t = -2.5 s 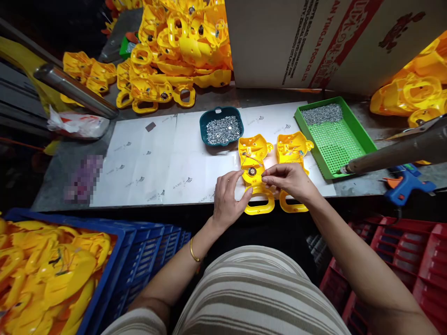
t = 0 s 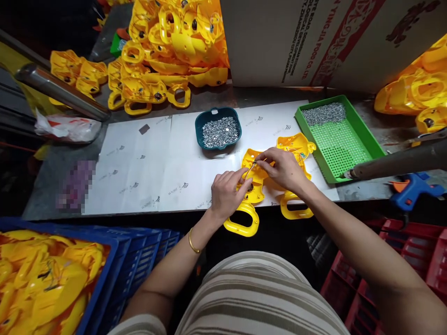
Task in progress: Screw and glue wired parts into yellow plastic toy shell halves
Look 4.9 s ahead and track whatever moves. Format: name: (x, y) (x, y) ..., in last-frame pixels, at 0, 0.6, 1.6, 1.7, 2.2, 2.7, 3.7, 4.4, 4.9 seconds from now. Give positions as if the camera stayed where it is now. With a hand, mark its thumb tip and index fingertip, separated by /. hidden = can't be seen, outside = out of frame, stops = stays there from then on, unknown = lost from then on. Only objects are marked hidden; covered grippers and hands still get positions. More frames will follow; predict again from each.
yellow toy shell half: (251, 189) (258, 201) stops
grey electric screwdriver: (404, 161) (404, 161) (404, 161) (404, 161) (404, 161) (404, 161) outside outside outside
left hand: (250, 179)/(248, 170) (258, 183)/(252, 169) (257, 179)/(257, 175) (257, 178)/(257, 175) (255, 179)/(257, 174) (256, 178)/(256, 175) (255, 175)/(254, 173) (256, 176)/(253, 172) (259, 177)/(257, 174)
right hand: (259, 162)/(256, 163) (264, 173)/(255, 165) (265, 179)/(258, 176) (265, 179)/(259, 176) (270, 178)/(263, 170) (411, 181)/(440, 150) outside (444, 119)/(435, 119) outside

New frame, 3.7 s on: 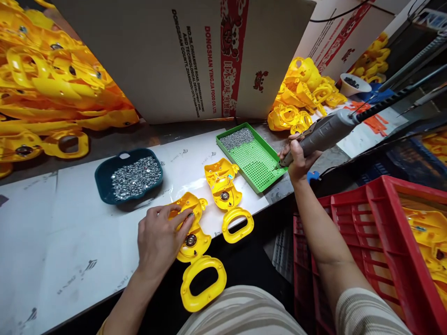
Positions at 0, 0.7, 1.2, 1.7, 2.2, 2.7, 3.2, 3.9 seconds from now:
yellow toy shell half: (194, 242) (194, 242) (198, 241) (199, 240) (199, 243) (199, 243) (184, 245) (184, 246)
grey electric screwdriver: (323, 135) (312, 137) (297, 155) (168, 191) (155, 194) (179, 185) (246, 175) (320, 165)
left hand: (190, 215)/(190, 212) (190, 215)/(188, 211) (194, 215)/(193, 212) (195, 217)/(194, 214) (194, 216)/(194, 215) (194, 217)/(193, 216) (184, 218)/(187, 215) (229, 186)/(234, 174)
right hand: (292, 141)/(292, 140) (288, 141)/(287, 141) (287, 148)/(282, 143) (170, 200)/(175, 188) (166, 201)/(173, 189) (164, 210)/(180, 200) (204, 202)/(205, 183) (292, 174)/(293, 163)

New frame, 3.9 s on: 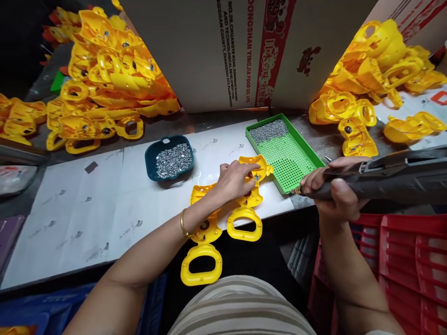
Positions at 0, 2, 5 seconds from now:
grey electric screwdriver: (384, 181) (369, 151) hidden
left hand: (252, 180)/(259, 168) (248, 175)/(250, 172) (247, 177)/(247, 174)
right hand: (331, 182)/(335, 168) (347, 140)/(345, 131) unknown

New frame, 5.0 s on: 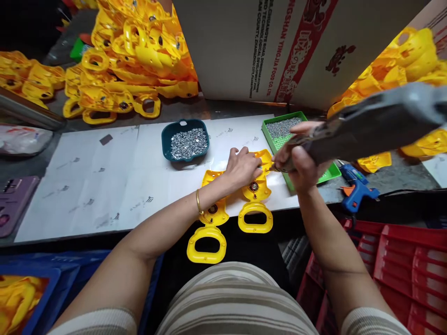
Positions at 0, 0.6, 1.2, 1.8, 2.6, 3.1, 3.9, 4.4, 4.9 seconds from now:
yellow toy shell half: (213, 211) (229, 195) stops
grey electric screwdriver: hidden (360, 181) (392, 210) (387, 217) (350, 252) (319, 235) (301, 228) (350, 203) (333, 173)
left hand: (259, 168)/(258, 166) (236, 202)/(237, 170) (195, 148)/(194, 146) (189, 137)/(188, 139) (250, 224)/(251, 210) (249, 222)/(253, 207) (249, 223)/(254, 209) (266, 234)/(267, 216) (261, 234)/(266, 217)

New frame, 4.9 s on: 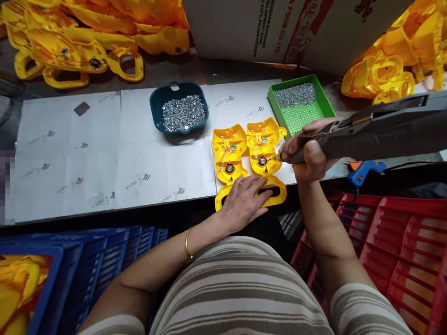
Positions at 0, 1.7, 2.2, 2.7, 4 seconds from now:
grey electric screwdriver: (374, 133) hidden hidden (349, 199) (387, 231)
left hand: (266, 209)/(271, 192) (184, 107)/(188, 105) (184, 115)/(188, 114) (217, 153)/(223, 145) (256, 207)/(269, 186)

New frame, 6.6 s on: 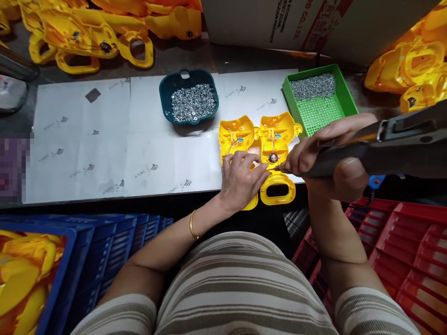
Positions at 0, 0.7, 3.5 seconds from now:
yellow toy shell half: (237, 154) (237, 155) (234, 168)
grey electric screwdriver: (384, 149) (389, 156) (370, 194)
left hand: (268, 172)/(267, 167) (270, 179)/(266, 167) (211, 123)/(213, 129)
right hand: (340, 164)/(328, 137) (346, 166)/(332, 140) (368, 197)/(358, 177)

